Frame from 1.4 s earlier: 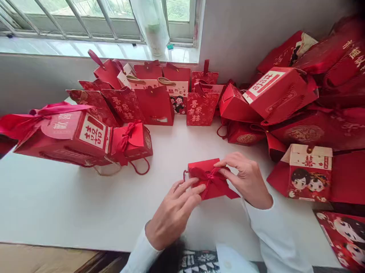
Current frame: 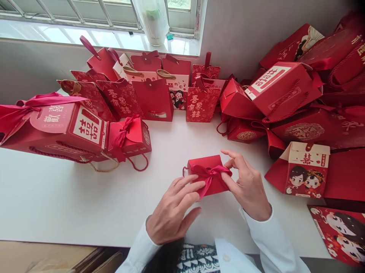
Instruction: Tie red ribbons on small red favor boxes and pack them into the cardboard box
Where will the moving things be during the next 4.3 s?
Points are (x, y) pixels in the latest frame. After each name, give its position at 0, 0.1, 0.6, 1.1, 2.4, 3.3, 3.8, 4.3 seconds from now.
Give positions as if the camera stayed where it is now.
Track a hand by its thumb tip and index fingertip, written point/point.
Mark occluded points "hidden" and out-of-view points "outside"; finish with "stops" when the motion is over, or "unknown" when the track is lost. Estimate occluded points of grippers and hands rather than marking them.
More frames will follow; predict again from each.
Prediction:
left hand: (198, 208)/(202, 203) (196, 209)/(195, 189) (196, 161)/(206, 161) (196, 158)/(205, 157) (196, 168)/(205, 159) (211, 178)/(213, 175) (202, 177)/(201, 164) (200, 171)/(209, 174)
right hand: (224, 169)/(221, 151) (223, 170)/(222, 152) (223, 174)/(220, 155) (224, 177)/(223, 158) (238, 187)/(248, 174) (209, 211)/(217, 209) (233, 196)/(239, 195) (221, 184)/(214, 179)

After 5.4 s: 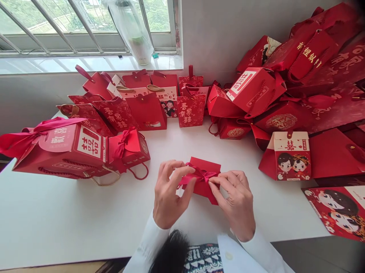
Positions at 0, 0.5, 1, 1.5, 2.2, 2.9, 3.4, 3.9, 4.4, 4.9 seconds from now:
left hand: (194, 177)/(196, 171) (228, 198)/(207, 194) (200, 192)/(199, 198) (200, 199)/(201, 207) (200, 204)/(201, 211) (183, 186)/(184, 187) (194, 176)/(195, 179) (182, 173)/(190, 164) (184, 167)/(187, 171) (184, 178)/(187, 179)
right hand: (215, 181)/(209, 182) (194, 168)/(201, 174) (199, 164)/(202, 170) (198, 168)/(200, 171) (214, 189)/(213, 171) (214, 178)/(214, 179) (213, 182)/(216, 185) (211, 181)/(215, 188) (213, 180)/(214, 185) (218, 186)/(216, 176)

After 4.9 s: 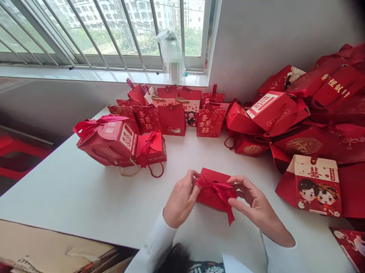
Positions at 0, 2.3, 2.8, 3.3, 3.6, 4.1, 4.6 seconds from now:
red favor box with gold characters, cream label and ribbon bow: (275, 112) (275, 112) (275, 112) (275, 112) (275, 112) (272, 107) (255, 139)

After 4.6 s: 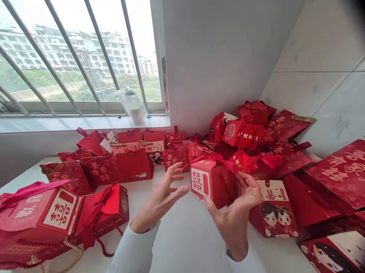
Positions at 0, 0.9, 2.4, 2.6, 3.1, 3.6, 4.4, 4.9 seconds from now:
red favor box with gold characters, cream label and ribbon bow: (214, 182) (188, 235) (188, 235) (187, 235) (188, 242) (194, 242) stops
left hand: (188, 184)/(184, 166) (169, 237)/(167, 241) (168, 247)/(169, 267) (166, 245)/(168, 262) (165, 244)/(164, 260) (184, 250)/(191, 244) (178, 248)/(174, 231) (175, 244)/(173, 237)
right hand: (207, 193)/(244, 178) (188, 263)/(210, 209) (199, 239)/(200, 225) (204, 233)/(201, 233) (204, 246)/(202, 251) (207, 256)/(201, 252) (202, 262)/(206, 258) (186, 231)/(182, 224)

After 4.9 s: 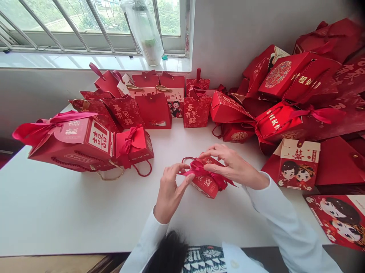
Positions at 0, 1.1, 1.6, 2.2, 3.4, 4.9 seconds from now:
red favor box with gold characters, cream label and ribbon bow: (206, 176) (205, 171) (209, 173) (209, 177) (210, 180) (213, 181)
left hand: (193, 173)/(191, 169) (192, 164)/(201, 153) (195, 157)/(202, 153) (195, 166)/(202, 162) (194, 172)/(205, 164) (199, 170)/(211, 171)
right hand: (204, 165)/(200, 161) (209, 161)/(206, 162) (215, 184)/(217, 182) (221, 186)/(220, 179) (216, 193)/(217, 180) (231, 175)/(231, 178)

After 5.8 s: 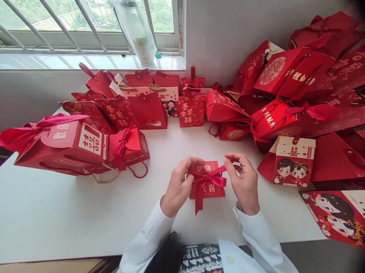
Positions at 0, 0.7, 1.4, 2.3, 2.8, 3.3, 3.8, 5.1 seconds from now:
left hand: (190, 179)/(204, 166) (190, 168)/(201, 168) (202, 179)/(197, 182) (197, 171)/(188, 180) (201, 168)/(196, 170) (199, 166)/(195, 168) (201, 169)/(203, 171) (208, 159)/(206, 160)
right hand: (227, 160)/(226, 158) (216, 178)/(219, 186) (218, 183)/(216, 184) (214, 168)/(218, 177) (212, 178)/(221, 189) (214, 176)/(222, 190) (216, 178)/(224, 190) (216, 181)/(215, 176)

